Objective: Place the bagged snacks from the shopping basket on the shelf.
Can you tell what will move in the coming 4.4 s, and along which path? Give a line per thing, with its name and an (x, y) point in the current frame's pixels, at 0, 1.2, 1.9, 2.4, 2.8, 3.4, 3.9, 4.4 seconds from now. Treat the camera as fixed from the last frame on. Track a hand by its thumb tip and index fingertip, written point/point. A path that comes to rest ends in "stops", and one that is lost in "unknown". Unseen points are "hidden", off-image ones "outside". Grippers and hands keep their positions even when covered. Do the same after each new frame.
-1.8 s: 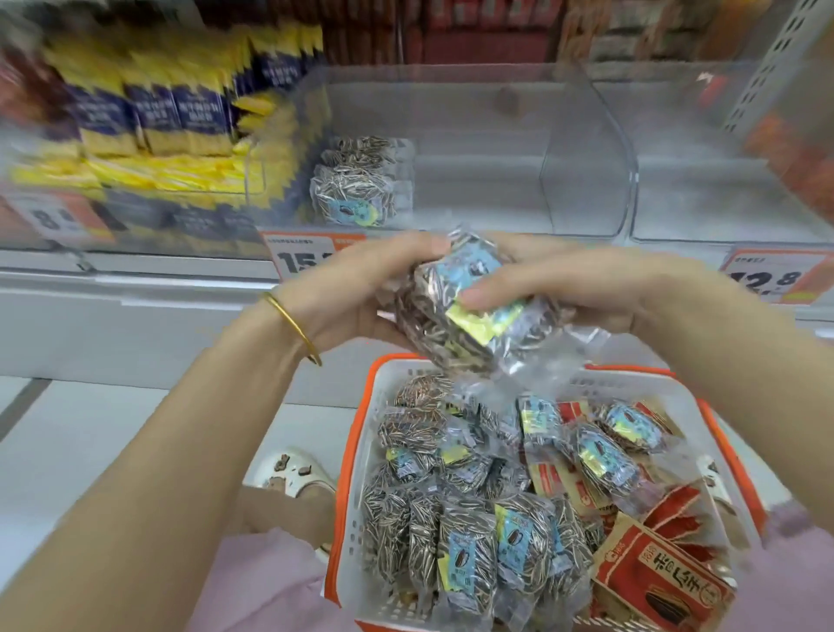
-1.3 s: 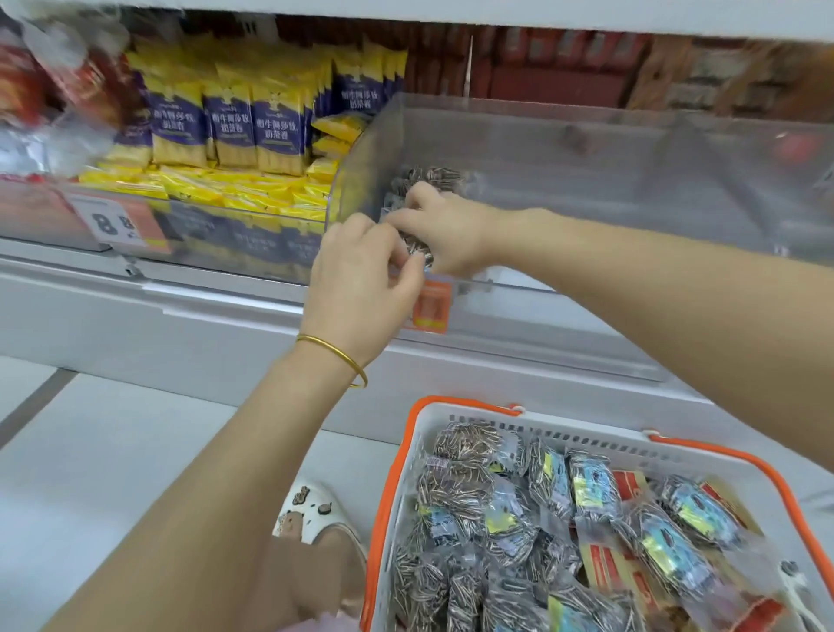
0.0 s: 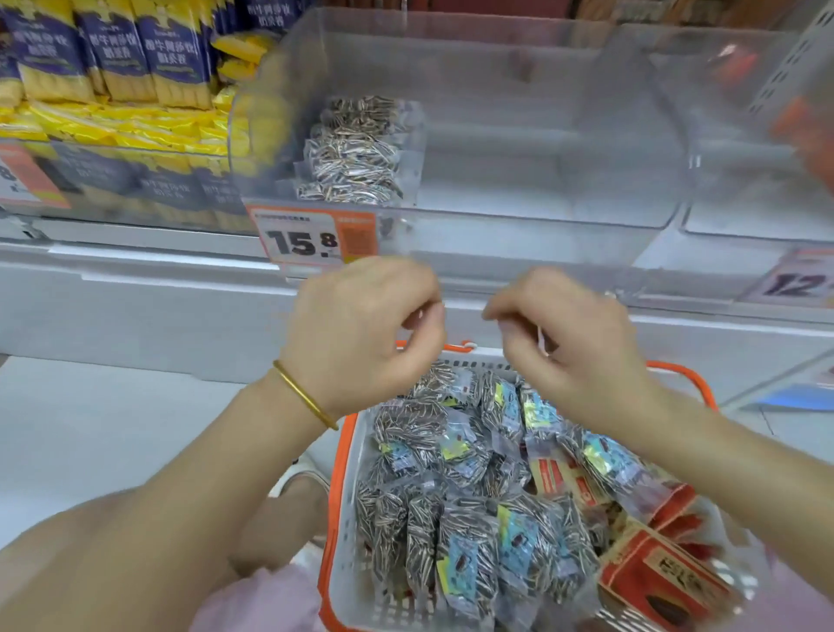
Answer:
clear sunflower seed bag with blue label: (407, 439) (453, 378) (458, 381) (454, 378) (390, 130) (367, 193) stops
clear sunflower seed bag with blue label: (502, 407) (543, 396) (562, 349) (526, 343) (467, 70) (413, 121) (484, 130) (451, 131)
left hand: (433, 298)/(426, 313) (454, 391)/(463, 355) (466, 364)/(479, 347) (447, 386)/(460, 349) (422, 147)/(443, 56) (348, 201)/(372, 162) (371, 116)/(366, 118) (404, 155)/(388, 122)
right hand: (507, 313)/(484, 309) (543, 395)/(543, 360) (568, 379)/(563, 314) (547, 383)/(534, 312) (513, 104)/(457, 44) (431, 146)/(418, 137) (493, 134)/(501, 120) (485, 118)/(474, 93)

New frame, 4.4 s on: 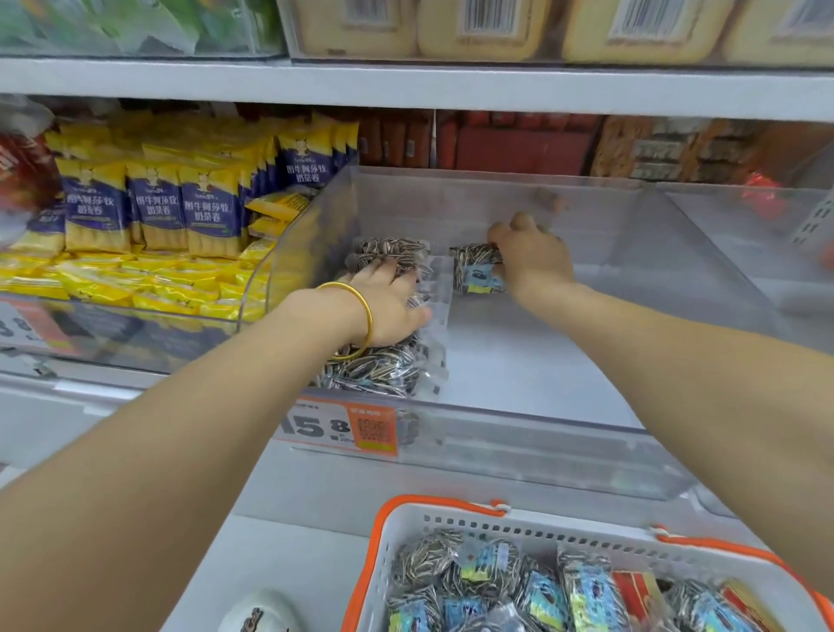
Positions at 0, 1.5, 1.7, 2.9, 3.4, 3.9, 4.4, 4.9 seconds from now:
clear sunflower seed bag with blue label: (593, 593) (577, 595) (570, 602) outside outside (562, 265) (482, 304) (474, 303)
clear sunflower seed bag with blue label: hidden outside outside outside outside (618, 338) (476, 278) (472, 277)
left hand: (428, 303)/(414, 265) outside/(456, 622) outside/(465, 610) (562, 629)/outside outside (448, 294)/(435, 281) (427, 359)/(434, 299) (429, 360)/(432, 311)
right hand: (513, 258)/(502, 233) (575, 611)/(610, 595) (567, 624)/(590, 589) outside outside (546, 295)/(567, 287) (501, 320)/(501, 255) (481, 312)/(506, 252)

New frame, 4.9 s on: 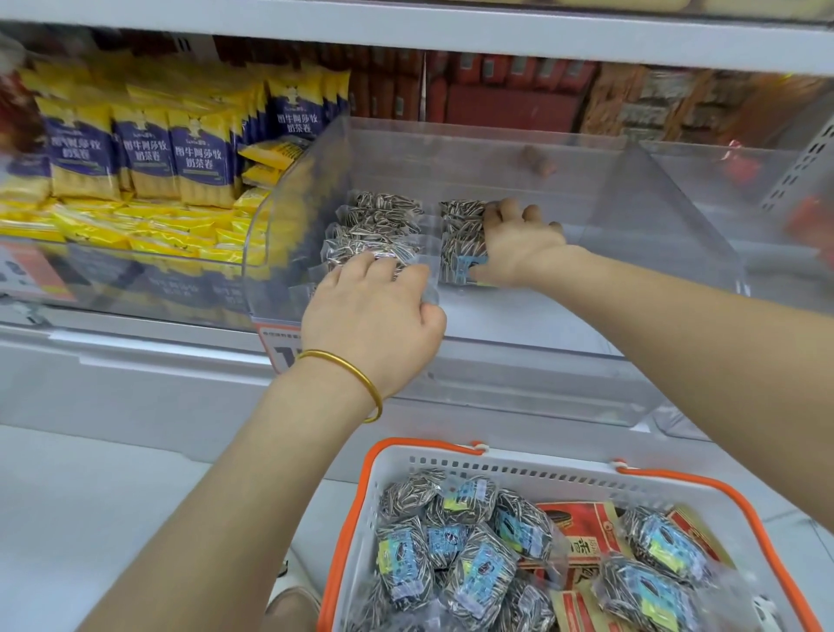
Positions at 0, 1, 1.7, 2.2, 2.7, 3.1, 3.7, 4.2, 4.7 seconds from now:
clear sunflower seed bag with blue label: (524, 528) (524, 528) (543, 514) (564, 531) (562, 535) (578, 523) (571, 522) (564, 543) (578, 569)
clear sunflower seed bag with blue label: (414, 494) hidden (427, 486) (464, 511) (483, 510) (481, 512) (485, 518) (492, 543) (503, 553)
left hand: (423, 298)/(424, 259) (520, 445)/(508, 433) (430, 493)/(424, 465) (452, 486)/(454, 461) (484, 465)/(479, 478) (477, 535)/(482, 482) (477, 519)/(488, 491) (512, 492)/(531, 509) (590, 557)/(545, 503)
right hand: (469, 266)/(494, 209) (567, 438)/(542, 424) (563, 522)/(555, 525) (595, 577)/(577, 519) (598, 602)/(572, 526) (612, 583)/(594, 520) (620, 586)/(580, 502) (615, 594)/(558, 514) outside/(540, 480)

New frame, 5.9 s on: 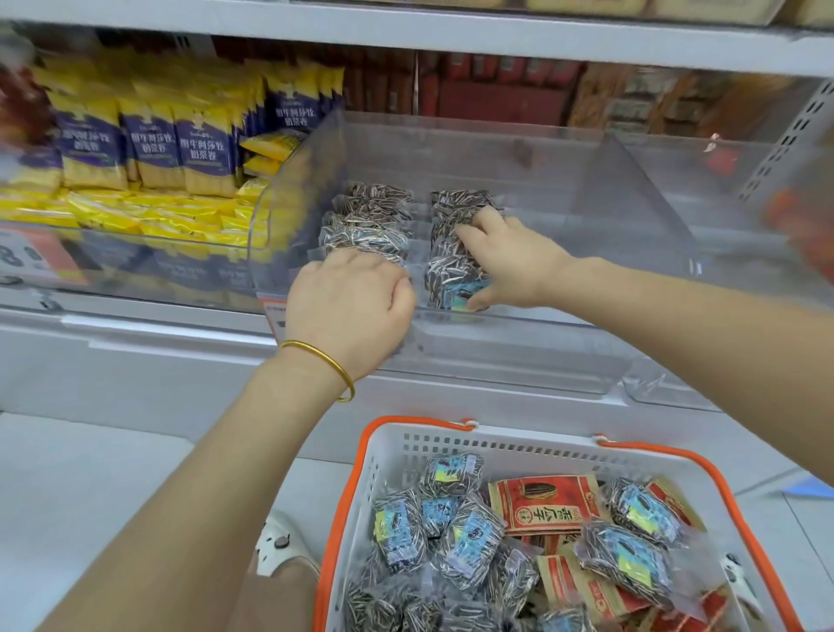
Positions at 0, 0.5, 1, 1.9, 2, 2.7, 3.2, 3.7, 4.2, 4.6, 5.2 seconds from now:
clear sunflower seed bag with blue label: (452, 265) (445, 261) (467, 255) stops
clear sunflower seed bag with blue label: (451, 472) (451, 472) (451, 472) (469, 476) (479, 484) (517, 504) (512, 506) (546, 321) (470, 275) (463, 319) (475, 336)
clear sunflower seed bag with blue label: (397, 530) (397, 530) (397, 530) (401, 540) (403, 538) (448, 494) (481, 523) (575, 372) (494, 312) (457, 285) (459, 293)
left hand: (404, 272)/(398, 279) (399, 271)/(403, 273) (454, 327)/(460, 328) (389, 516)/(403, 480) (393, 525)/(410, 483) (473, 444)/(458, 448) (541, 530)/(515, 447) (507, 340)/(475, 246) (401, 302)/(411, 291) (398, 302)/(411, 296) (402, 303)/(418, 306)
right hand: (467, 308)/(466, 239) (436, 293)/(465, 232) (498, 256)/(498, 222) (510, 488)/(502, 472) (526, 493)/(524, 454) (559, 541)/(560, 484) (531, 522)/(521, 434) (535, 379)/(548, 272) (481, 294)/(466, 206) (470, 355)/(459, 266) (459, 295)/(499, 271)

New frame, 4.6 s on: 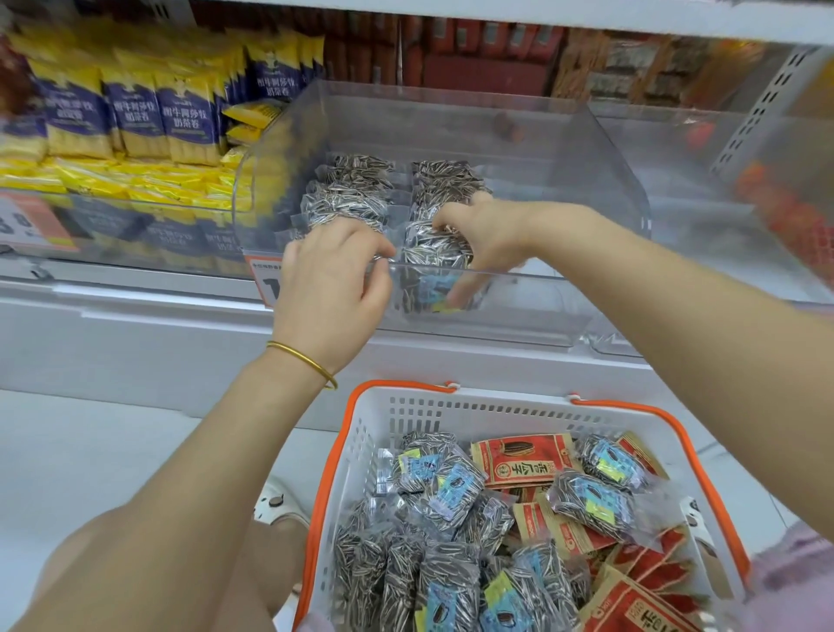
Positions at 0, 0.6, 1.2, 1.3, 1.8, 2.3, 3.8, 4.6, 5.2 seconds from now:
clear sunflower seed bag with blue label: (440, 280) (451, 294) (439, 297) stops
clear sunflower seed bag with blue label: (434, 248) (437, 254) (447, 260) stops
clear sunflower seed bag with blue label: (452, 493) (452, 493) (452, 493) (452, 493) (449, 499) (502, 470) (627, 179) (535, 175) (526, 193)
clear sunflower seed bag with blue label: (420, 465) (420, 465) (420, 465) (420, 465) (420, 465) (428, 465) (564, 185) (500, 169) (495, 182)
left hand: (375, 258)/(388, 255) (378, 258)/(395, 264) (373, 257)/(394, 257) (375, 256)/(395, 248) (400, 410)/(402, 415) (415, 482)/(406, 447) (437, 172)/(462, 167) (494, 201)/(477, 174) (481, 205)/(470, 188)
right hand: (445, 311)/(437, 231) (434, 254)/(473, 234) (461, 279)/(495, 268) (478, 258)/(512, 254) (447, 482)/(456, 435) (507, 471)/(513, 438) (571, 122)/(569, 132) (514, 196)/(505, 157) (496, 224)/(475, 157)

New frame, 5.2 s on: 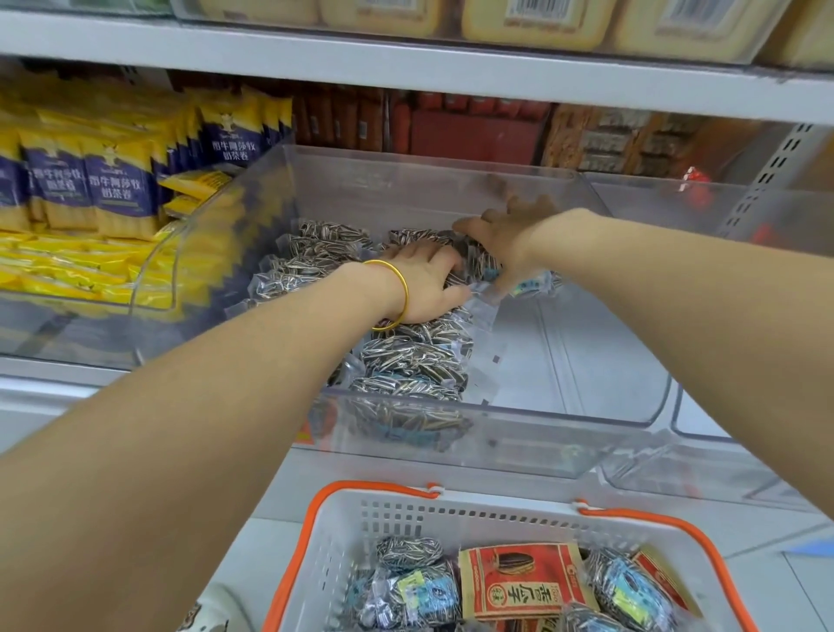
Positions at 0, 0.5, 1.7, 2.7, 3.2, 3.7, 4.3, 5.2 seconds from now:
clear sunflower seed bag with blue label: (519, 274) (502, 289) (529, 325) stops
clear sunflower seed bag with blue label: (482, 258) (480, 261) hidden (534, 305) stops
clear sunflower seed bag with blue label: (421, 596) (421, 596) (423, 606) (441, 601) (437, 579) (446, 574) (432, 575) (448, 602)
left hand: (466, 285)/(454, 262) (468, 285)/(451, 257) outside outside/(417, 624) outside/(469, 616) outside/(485, 625) outside/(445, 582) outside/(523, 617)
right hand: (485, 305)/(460, 227) (525, 289)/(506, 242) outside (589, 577)/(619, 509) outside/(527, 564) outside/(522, 616) (524, 627)/(518, 615) outside/(495, 583)

